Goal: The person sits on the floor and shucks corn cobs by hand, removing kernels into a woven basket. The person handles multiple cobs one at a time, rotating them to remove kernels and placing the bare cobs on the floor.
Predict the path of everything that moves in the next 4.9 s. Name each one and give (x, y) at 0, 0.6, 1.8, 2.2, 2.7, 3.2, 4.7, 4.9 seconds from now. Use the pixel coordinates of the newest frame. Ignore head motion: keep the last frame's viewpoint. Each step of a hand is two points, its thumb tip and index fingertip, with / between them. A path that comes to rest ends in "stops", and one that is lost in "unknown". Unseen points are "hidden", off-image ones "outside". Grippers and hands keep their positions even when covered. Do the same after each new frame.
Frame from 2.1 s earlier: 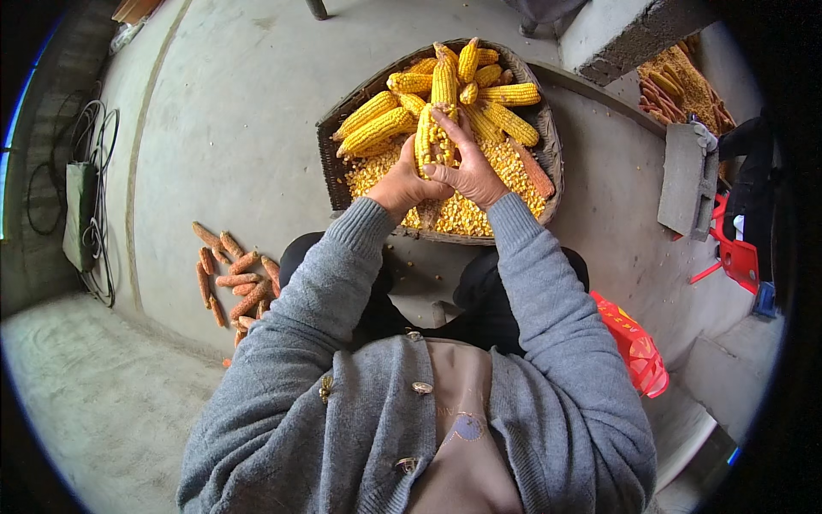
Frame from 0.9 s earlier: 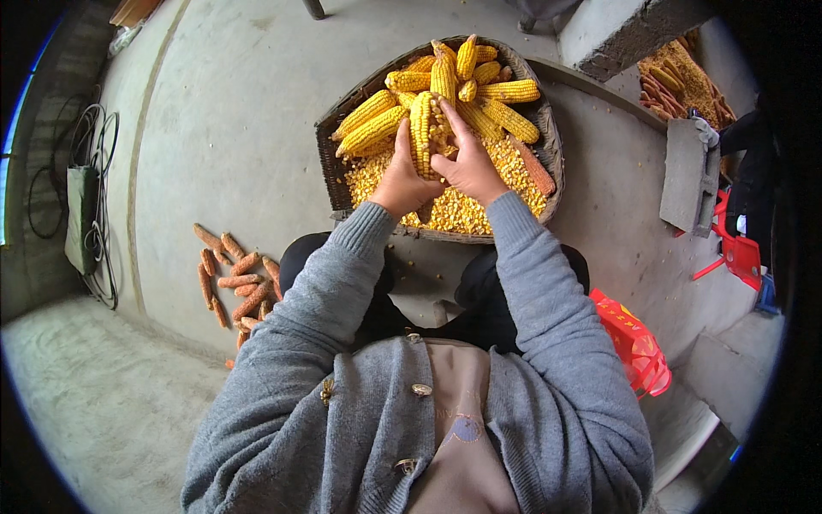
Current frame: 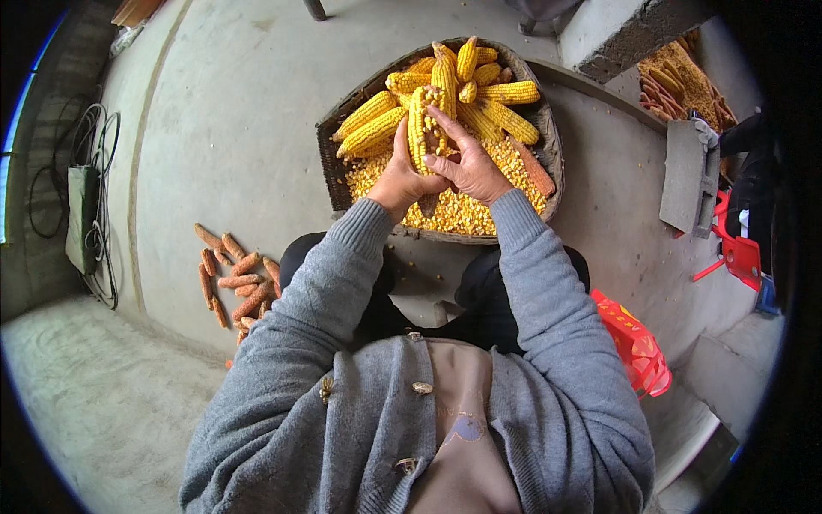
partly shelled yellow corn cob: (425, 140) (425, 142) (428, 135) (430, 138) (428, 137) (427, 136) (402, 121) (422, 127)
left hand: (448, 183)/(407, 120) (448, 183)/(406, 122) (448, 180)/(420, 119) (451, 184)/(415, 121) (450, 187)/(413, 119) (434, 177)/(413, 122) (426, 133)/(417, 118) (440, 147)/(430, 126)
right hand: (426, 157)/(428, 111) (428, 162)/(423, 113) (435, 150)/(446, 100) (431, 149)/(446, 103) (431, 158)/(444, 100) (455, 143)/(462, 88) (441, 147)/(444, 114) (461, 113)/(462, 94)

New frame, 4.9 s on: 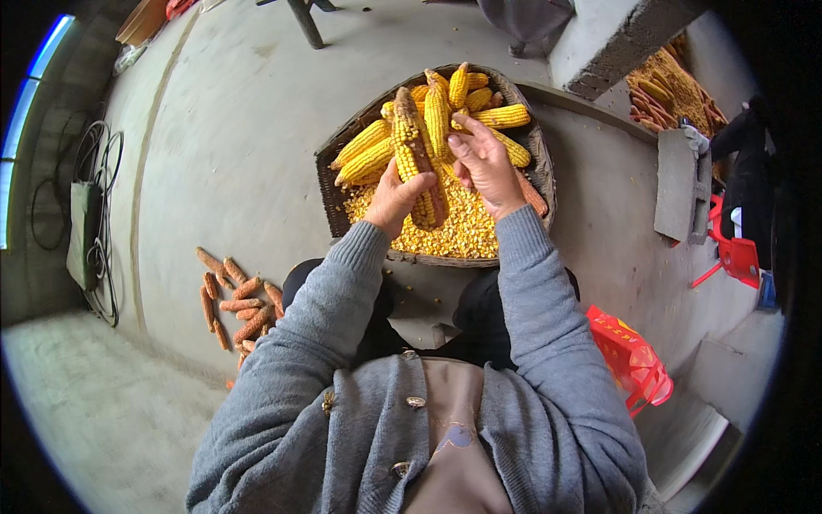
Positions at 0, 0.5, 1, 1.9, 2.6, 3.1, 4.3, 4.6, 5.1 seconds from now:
partly shelled yellow corn cob: (416, 157) (434, 169) (432, 172) stops
left hand: (433, 176)/(424, 155) (447, 199)/(433, 171) (440, 205)/(420, 180) (438, 207)/(408, 184) (438, 208)/(407, 185) stops
right hand: (451, 143)/(454, 124) (445, 158)/(438, 142) (440, 162)/(436, 153) (440, 167)/(435, 163) (444, 167)/(438, 163) (444, 163)/(442, 161) (441, 168)/(438, 166) (443, 167)/(437, 162) (448, 165)/(440, 163)

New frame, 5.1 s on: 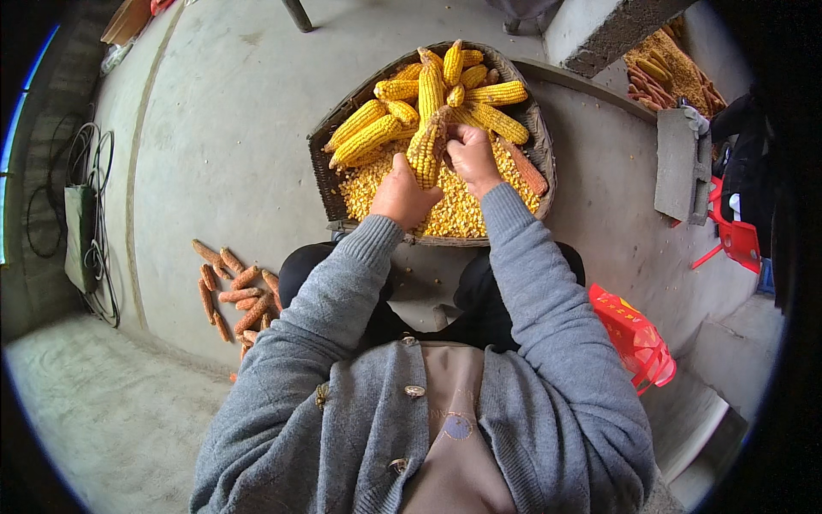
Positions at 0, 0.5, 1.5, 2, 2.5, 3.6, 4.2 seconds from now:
partly shelled yellow corn cob: (426, 154) (429, 157) (433, 158) (449, 181) (454, 178) (450, 182) (463, 167)
left hand: (439, 193)/(404, 168) (439, 194)/(406, 172) (441, 194)/(411, 173) (451, 190)/(464, 186) (464, 149)/(454, 140) (443, 131)/(457, 150) (454, 146)/(453, 157)
right hand: (446, 143)/(438, 141) (448, 138)/(446, 149) (448, 142)/(441, 144) (476, 104)/(448, 102) (468, 105)/(451, 110) (456, 117)/(442, 119) (481, 106)/(469, 109)

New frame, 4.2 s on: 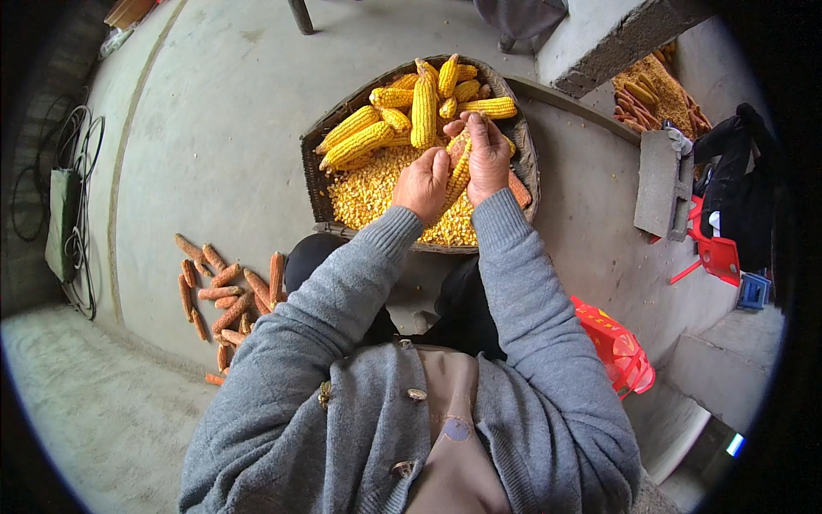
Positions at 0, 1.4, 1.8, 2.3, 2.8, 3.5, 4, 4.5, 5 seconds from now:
partly shelled yellow corn cob: (453, 173) (459, 163) (454, 166) (451, 165) (418, 149) (414, 171) (401, 165) stops
left hand: (447, 152)/(443, 164) (425, 142)/(428, 159) (405, 131)/(428, 151) (373, 131)/(407, 142) (346, 113)/(377, 114) (382, 126)/(404, 134) (361, 120)/(387, 121) (349, 116)/(376, 115) (349, 110)/(378, 113)
right hand: (475, 116)/(462, 119) (500, 111)/(494, 118) (507, 117)/(500, 123) (506, 123)/(500, 131) (471, 127)/(465, 132) (435, 118)/(416, 138) (411, 138)/(413, 165) (434, 131)/(413, 151) (436, 130)/(421, 154)

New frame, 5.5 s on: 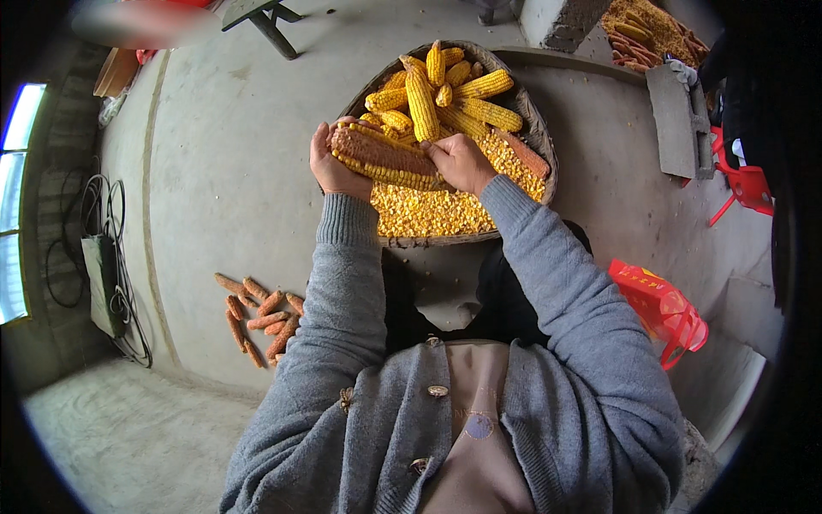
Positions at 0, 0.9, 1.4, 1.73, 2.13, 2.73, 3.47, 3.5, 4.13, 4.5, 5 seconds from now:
partly shelled yellow corn cob: (389, 158) (374, 154) (372, 156) (380, 156) (386, 156) (392, 161) (400, 161) (401, 161) (416, 164) (419, 167) (431, 172)
left hand: (320, 127)/(349, 120) (306, 132)/(330, 120) (310, 135)/(333, 121) (316, 137)/(338, 123) (325, 135)/(348, 123) (339, 138)/(361, 125) (357, 137)/(379, 126) (359, 137)/(381, 127) (375, 137)/(401, 133) (377, 140)/(403, 136) (391, 129)/(412, 129)
right hand: (418, 144)/(438, 167) (416, 155)/(410, 150) (416, 160)/(407, 147) (414, 161)/(410, 146) (412, 160)/(414, 150) (408, 162)/(405, 145) (402, 161)/(405, 134) (404, 158)/(406, 135) (402, 154)/(402, 129) (409, 141)/(401, 125) (423, 127)/(405, 126)

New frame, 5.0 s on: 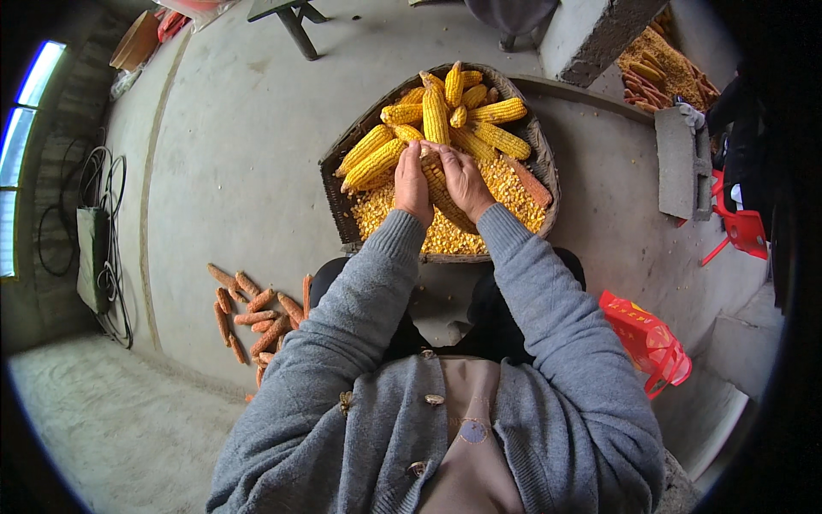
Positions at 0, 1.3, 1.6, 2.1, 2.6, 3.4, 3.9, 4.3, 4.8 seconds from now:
partly shelled yellow corn cob: (442, 190) (439, 196) (436, 198) (438, 196) (435, 194) (423, 183) (415, 178) (412, 177) (404, 162)
left hand: (409, 143)/(429, 146) (399, 143)/(416, 144) (395, 141)/(416, 144) (398, 140)/(416, 143) (386, 141)/(412, 144) (372, 132)/(393, 137) (359, 135)/(387, 137) (350, 132)/(380, 134) (348, 113)/(373, 119)
right hand: (441, 146)/(423, 142) (429, 159)/(414, 145) (426, 159)/(412, 144) (430, 152)/(414, 145) (426, 159)/(412, 147) (434, 157)/(419, 171) (428, 166)/(414, 174) (427, 169)/(414, 171) (424, 165)/(413, 166)

